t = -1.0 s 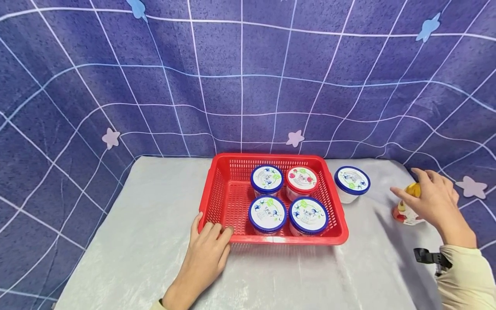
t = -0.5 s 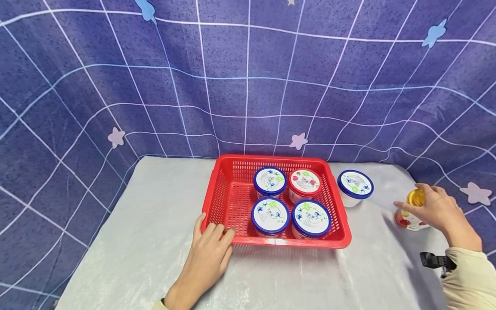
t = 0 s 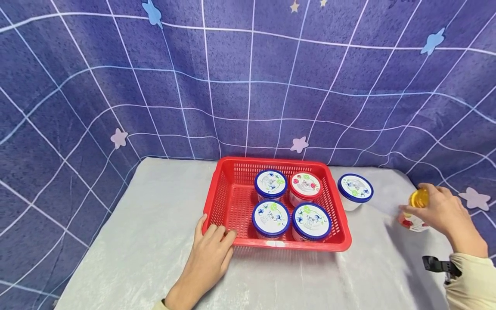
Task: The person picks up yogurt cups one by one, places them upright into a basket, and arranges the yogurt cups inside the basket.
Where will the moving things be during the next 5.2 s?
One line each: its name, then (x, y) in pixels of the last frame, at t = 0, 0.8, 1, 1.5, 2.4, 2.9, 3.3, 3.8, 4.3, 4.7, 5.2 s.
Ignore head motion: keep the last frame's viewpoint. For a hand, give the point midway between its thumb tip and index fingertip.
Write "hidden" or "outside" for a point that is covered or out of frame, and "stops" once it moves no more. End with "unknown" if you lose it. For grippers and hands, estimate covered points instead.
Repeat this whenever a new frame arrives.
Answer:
yogurt cup with yellow lid: (416, 211) (407, 183) (393, 173) (336, 155) (246, 162) (237, 177) (235, 183) (238, 182) stops
right hand: (407, 196) (396, 172) (380, 164) (317, 155) (230, 161) (221, 177) (220, 184) (226, 181) (276, 176) (309, 174) (332, 175)

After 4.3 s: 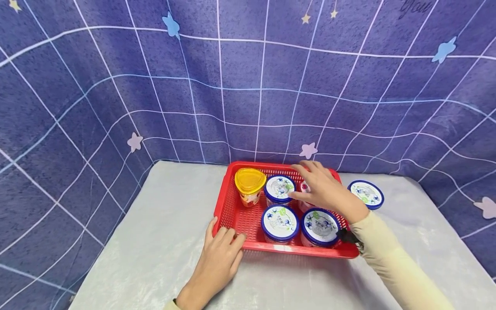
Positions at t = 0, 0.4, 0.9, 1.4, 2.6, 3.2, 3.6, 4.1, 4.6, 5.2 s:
yogurt cup with blue-rimmed lid: (365, 197) (365, 197) (365, 197) (363, 197) (369, 194) (374, 190) (375, 186) (367, 187) (338, 196) (257, 206)
left hand: (238, 244) (238, 243) (238, 244) (238, 244) (235, 243) (234, 243) (234, 243) (236, 246) (231, 246) (216, 246)
right hand: (285, 180) (318, 179) (341, 180) (351, 185) (358, 184) (363, 180) (365, 176) (356, 178) (330, 184) (255, 194)

